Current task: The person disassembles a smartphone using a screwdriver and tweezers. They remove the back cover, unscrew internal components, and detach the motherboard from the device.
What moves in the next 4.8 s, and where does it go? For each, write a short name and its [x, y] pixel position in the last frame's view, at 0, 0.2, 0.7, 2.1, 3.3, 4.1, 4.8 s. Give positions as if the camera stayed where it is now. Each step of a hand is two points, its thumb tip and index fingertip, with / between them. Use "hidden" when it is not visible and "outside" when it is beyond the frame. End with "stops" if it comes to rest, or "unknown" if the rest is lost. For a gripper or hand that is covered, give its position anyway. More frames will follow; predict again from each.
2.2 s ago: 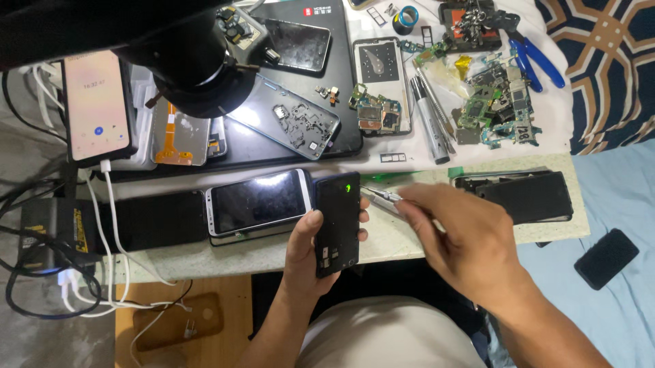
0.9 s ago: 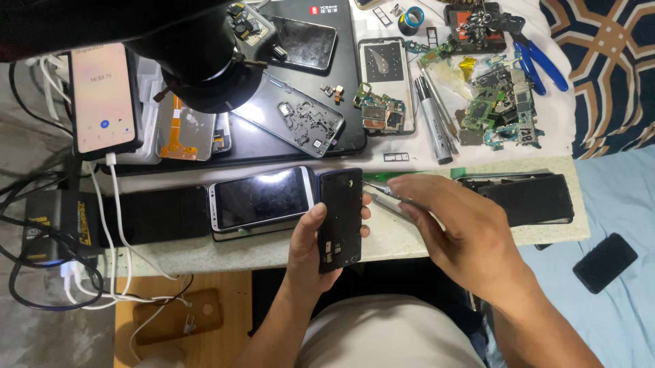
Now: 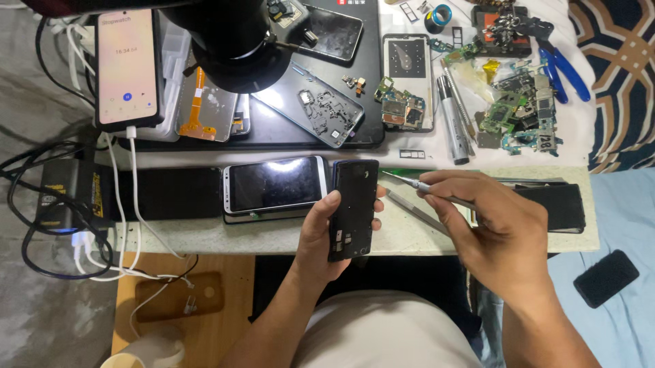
blue-edged smartphone body: [353, 210] [350, 210] [349, 212] [356, 200] [393, 200] [382, 200] [375, 200]
black inner back cover with metal lining: [354, 210] [351, 210] [350, 212] [358, 201] hidden [392, 199] [389, 198]
left hand: [335, 193]/[370, 179] [329, 192]/[369, 178] [326, 195]/[367, 178] [336, 182]/[376, 165] [392, 232]/[390, 173] [385, 224]/[385, 172] [382, 217]/[380, 168]
right hand: [439, 199]/[436, 187] [443, 194]/[445, 182] [439, 193]/[441, 181] [439, 198]/[442, 192] [396, 219]/[403, 170] [393, 212]/[403, 170] [395, 205]/[403, 169]

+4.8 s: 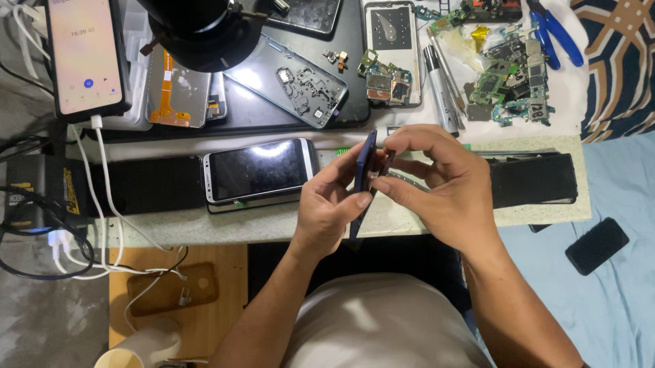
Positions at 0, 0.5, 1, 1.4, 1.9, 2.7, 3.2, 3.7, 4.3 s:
blue-edged smartphone body: [362, 179] [369, 193] [375, 200] [377, 206] [372, 223] [369, 242] stops
black inner back cover with metal lining: [377, 176] [377, 188] [378, 200] [379, 204] [373, 223] [370, 242] stops
silver screwdriver with red cap: [407, 182] [407, 182] [407, 182] [407, 182] [419, 189] [429, 179] [381, 189] [376, 197] [370, 192]
left hand: [370, 196]/[367, 144] [337, 238]/[341, 147] [350, 202]/[392, 196] [350, 208]/[404, 217] [346, 210]/[395, 205] [346, 227]/[393, 224] stops
right hand: [383, 183]/[390, 144] [379, 245]/[370, 207] [374, 286]/[350, 267] [376, 293]/[349, 268] [438, 201]/[442, 187] [443, 197]/[440, 184] [408, 211]/[405, 202] [400, 222]/[399, 209] [395, 221]/[390, 202]

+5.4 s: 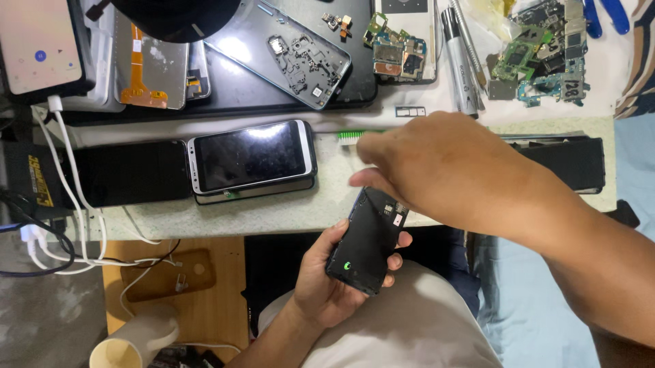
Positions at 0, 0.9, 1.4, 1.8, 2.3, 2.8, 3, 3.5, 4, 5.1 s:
blue-edged smartphone body: [366, 240] [370, 238] [372, 236] [367, 239] [333, 164] [301, 73] [305, 73] [352, 151] [367, 173] [362, 183]
black inner back cover with metal lining: [367, 240] [371, 238] [373, 236] [369, 239] [335, 164] [304, 67] [308, 66] [356, 151] [379, 169] [365, 183]
silver screwdriver with red cap: hidden hidden [429, 177] [443, 168] [439, 126] [401, 74] [464, 94] [426, 152] [433, 157] [433, 157]
left hand: [345, 218]/[391, 214] [345, 218]/[393, 213] [347, 217]/[398, 216] [346, 224]/[389, 217] [298, 161]/[354, 127] [265, 59]/[306, 37] [267, 56]/[300, 44] [324, 148]/[371, 127] [363, 175]/[367, 131] [327, 161]/[385, 157]
right hand: [370, 185]/[396, 173] [380, 186]/[386, 166] [435, 183]/[426, 167] [448, 174]/[449, 160] [439, 131]/[449, 122] [398, 84]/[405, 81] [457, 100]/[468, 96] [423, 164]/[424, 155] [399, 224]/[410, 181] [396, 243]/[410, 209]

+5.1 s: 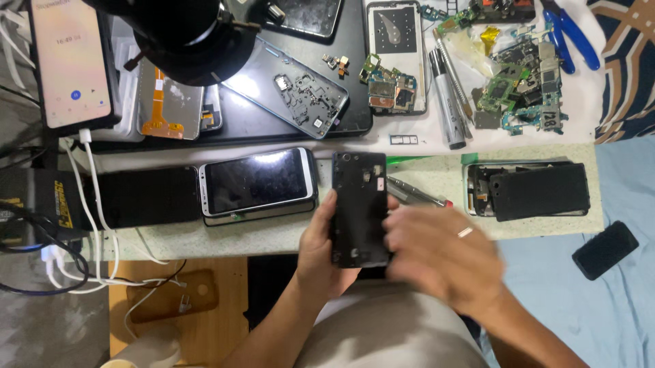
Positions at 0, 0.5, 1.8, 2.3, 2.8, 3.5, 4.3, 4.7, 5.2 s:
blue-edged smartphone body: [359, 210] [332, 241] [365, 243] [357, 237] [350, 233] [343, 230] [356, 204] [355, 196] [357, 197]
black inner back cover with metal lining: [361, 210] [328, 239] [379, 242] [389, 237] [396, 221] [412, 212] [503, 196] [513, 195] [513, 195]
phone battery with white label: hidden hidden hidden [367, 250] [353, 245] [345, 237] [355, 217] [352, 212] [351, 212]
left hand: [328, 190]/[379, 186] [305, 214]/[355, 214] [377, 256]/[360, 191] [353, 229]/[351, 188] [337, 217]/[358, 197] [350, 238]/[351, 200] [353, 214]/[360, 173] [355, 221]/[363, 175] [356, 220]/[366, 179]
right hand: [389, 264]/[399, 233] [423, 197]/[422, 187] [373, 236]/[378, 184] [383, 206]/[375, 179] [416, 180]/[400, 181] [424, 189]/[418, 171] [496, 174]/[494, 162] [377, 194]/[378, 178] [374, 192]/[376, 177]

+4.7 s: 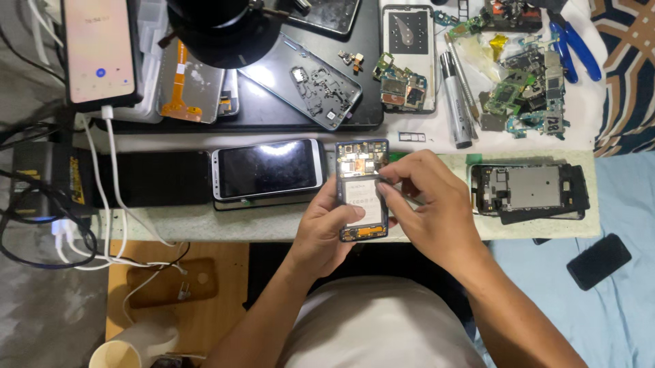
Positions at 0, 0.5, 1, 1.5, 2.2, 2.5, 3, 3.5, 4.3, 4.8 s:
phone battery with white label: [362, 201] [363, 203] [367, 204] [365, 202] [367, 208] [371, 213] [547, 193] [528, 189] stops
left hand: [361, 214]/[370, 170] [362, 214]/[373, 174] [365, 216]/[377, 176] [334, 182]/[369, 174] [342, 183]/[378, 171] [336, 179]/[374, 173] [336, 181]/[376, 169] [331, 176]/[372, 164] [332, 181]/[369, 176] [337, 183]/[374, 178]
right hand: [384, 188]/[387, 172] [381, 186]/[385, 171] [386, 184]/[392, 178] [374, 228]/[382, 185] [389, 191]/[389, 175] [397, 199]/[400, 194] [581, 183]/[602, 164] [544, 185]/[565, 179] [361, 186]/[361, 173] [362, 184]/[367, 174]

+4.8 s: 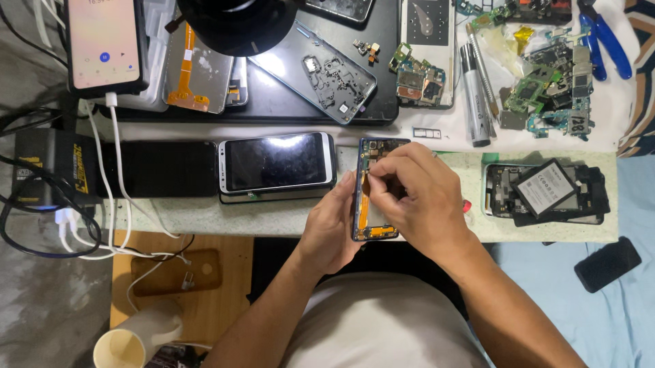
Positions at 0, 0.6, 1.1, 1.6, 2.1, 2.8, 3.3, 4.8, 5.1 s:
blue-edged smartphone body: [379, 189] [377, 186] [376, 190] [380, 191] [380, 192] [382, 194] [387, 193] [386, 201] [384, 201]
left hand: [346, 175]/[384, 171] [348, 171]/[382, 168] [365, 188]/[385, 161] [370, 198]/[390, 165] [369, 200]/[390, 166] [369, 203]/[393, 167] [376, 203]/[396, 169] [376, 208]/[403, 181] [376, 206]/[402, 184]
right hand: [373, 177]/[379, 167] [369, 182]/[375, 177] [423, 177]/[429, 166] [414, 177]/[417, 164] [406, 178]/[410, 164] [415, 179]/[418, 173] [409, 174]/[411, 160] [416, 172]/[420, 150] [411, 176]/[416, 156]

